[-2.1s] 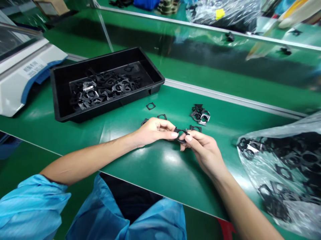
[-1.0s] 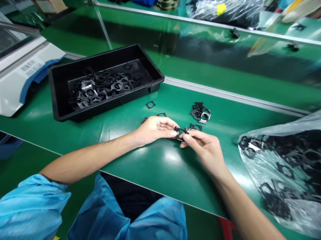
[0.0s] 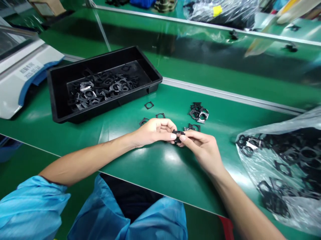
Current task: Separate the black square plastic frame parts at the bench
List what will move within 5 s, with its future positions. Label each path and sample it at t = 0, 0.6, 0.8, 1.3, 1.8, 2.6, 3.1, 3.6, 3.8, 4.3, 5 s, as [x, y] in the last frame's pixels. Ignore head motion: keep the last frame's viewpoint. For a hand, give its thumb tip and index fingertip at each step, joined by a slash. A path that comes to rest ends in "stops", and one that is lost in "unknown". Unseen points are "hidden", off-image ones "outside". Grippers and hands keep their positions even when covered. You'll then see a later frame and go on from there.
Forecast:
left hand: [181, 138]/[175, 133] [178, 139]/[171, 134] [181, 140]/[173, 134] [178, 133]/[173, 129] [180, 133]/[173, 127] [176, 132]/[176, 133] [177, 131]/[174, 129] [174, 130]/[175, 127] [177, 136]/[177, 135] [179, 135]/[174, 132] [173, 131]/[176, 128]
right hand: [178, 135]/[178, 137] [177, 136]/[178, 139] [179, 136]/[179, 133] [180, 135]/[183, 133] [181, 135]/[180, 134] [175, 139]/[177, 138] [177, 138]/[176, 138] [176, 138]/[179, 137] [174, 141]/[176, 140] [178, 138]/[174, 134] [184, 134]/[184, 132]

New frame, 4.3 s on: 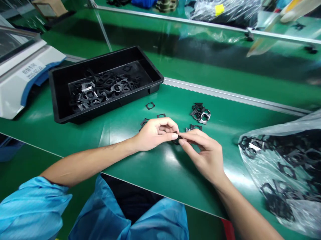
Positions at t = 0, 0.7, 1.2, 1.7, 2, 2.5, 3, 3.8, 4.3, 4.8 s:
black square plastic frame: [179, 137] [178, 132] [180, 133] [175, 125] [128, 63] hidden hidden hidden hidden hidden
black square plastic frame: hidden hidden hidden hidden hidden [198, 127] [194, 136] [184, 138] [184, 137] [185, 140]
left hand: [180, 136]/[176, 133] [174, 132]/[177, 129] [176, 133]/[177, 130] [170, 123]/[174, 122] [125, 66]/[127, 62] [159, 115]/[161, 112] [164, 115]/[166, 114] [182, 133]/[183, 134] [180, 131]/[183, 133] [179, 134]/[181, 136]
right hand: [179, 139]/[175, 136] [185, 135]/[185, 133] [182, 136]/[183, 133] [196, 127]/[194, 127] [196, 133]/[191, 129] [202, 126]/[196, 116] [196, 133]/[192, 135] [189, 136]/[191, 136] [188, 136]/[190, 136] [188, 140]/[190, 139]

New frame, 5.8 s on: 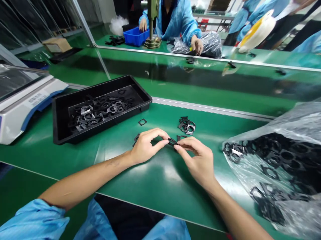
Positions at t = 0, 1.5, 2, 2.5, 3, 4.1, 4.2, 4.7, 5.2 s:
left hand: [168, 140]/[166, 141] [170, 144]/[169, 146] [171, 144]/[169, 146] [168, 142]/[167, 144] [168, 143]/[168, 145] [167, 143]/[172, 144] [166, 141]/[172, 142] [169, 141]/[168, 143] [170, 142]/[167, 142]
right hand: [176, 144]/[177, 147] [176, 145]/[180, 148] [176, 147]/[179, 146] [176, 146]/[178, 145] [176, 145]/[178, 145] [177, 140]/[177, 141] [176, 140]/[176, 138] [177, 145]/[175, 147] [175, 143]/[173, 144]

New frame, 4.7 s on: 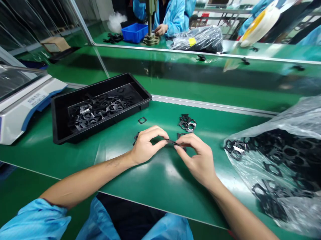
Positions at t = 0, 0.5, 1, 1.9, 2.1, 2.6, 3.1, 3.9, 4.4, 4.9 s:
black square plastic frame: [172, 143] [173, 141] [173, 143] [174, 143] [173, 141] [172, 141] [176, 138] [173, 147] [171, 141] [173, 142]
left hand: [169, 139]/[168, 141] [170, 140]/[167, 140] [172, 143]/[170, 140] [174, 143]/[170, 141] [174, 141]/[168, 139] [173, 142]/[168, 139] [176, 139]/[174, 136] [173, 148]/[172, 143] [173, 142]/[167, 138] [173, 138]/[168, 137]
right hand: [177, 143]/[175, 145] [175, 141]/[174, 141] [175, 144]/[178, 143] [176, 139]/[179, 142] [173, 140]/[178, 142] [174, 139]/[176, 139] [158, 129]/[156, 126] [174, 143]/[172, 145] [172, 144]/[170, 145] [174, 141]/[174, 143]

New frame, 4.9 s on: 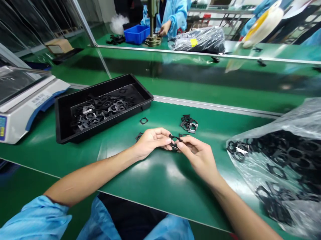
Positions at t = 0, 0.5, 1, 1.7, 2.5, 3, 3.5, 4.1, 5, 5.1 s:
black square plastic frame: [175, 143] [175, 141] [176, 142] [175, 145] [174, 142] [173, 142] [172, 141] [174, 142] [114, 97] hidden
left hand: [174, 139]/[170, 138] [174, 139]/[169, 137] [174, 142]/[173, 138] [174, 149]/[173, 145] [174, 141]/[171, 138] [174, 140]/[171, 138] [172, 141]/[170, 138] [174, 143]/[170, 139] [119, 101]/[121, 97] [133, 122]/[135, 118]
right hand: [176, 141]/[176, 144] [175, 141]/[174, 147] [177, 140]/[177, 145] [175, 141]/[175, 145] [175, 141]/[176, 140] [175, 142]/[177, 140] [173, 145]/[174, 138] [175, 143]/[174, 141] [184, 141]/[182, 146] [185, 140]/[184, 145]

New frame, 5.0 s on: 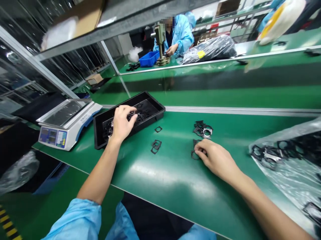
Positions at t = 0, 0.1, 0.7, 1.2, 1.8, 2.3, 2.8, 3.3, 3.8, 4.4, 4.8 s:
black square plastic frame: [195, 155] [195, 153] [191, 154] [189, 153] [187, 149] [182, 151] [181, 152] [181, 152] [182, 153] [183, 147] [184, 148]
thin black square frame: [157, 144] [157, 144] [170, 140] hidden hidden hidden hidden hidden hidden hidden hidden
left hand: [137, 115]/[138, 112] [149, 131]/[150, 128] [173, 140]/[173, 140] [181, 153]/[184, 155] [182, 149]/[183, 151] [180, 145]/[179, 147] [180, 145]/[179, 147] [180, 146]/[179, 148] [181, 148]/[180, 150] [179, 145]/[178, 145] [179, 146]/[179, 148]
right hand: [198, 148]/[197, 153] [199, 147]/[198, 152] [193, 150]/[194, 151] [191, 148]/[188, 151] [189, 144]/[191, 147] [183, 150]/[186, 151] [181, 152]/[186, 153] [182, 151]/[186, 152] [181, 153]/[186, 153] [185, 148]/[186, 150] [185, 148]/[190, 151]

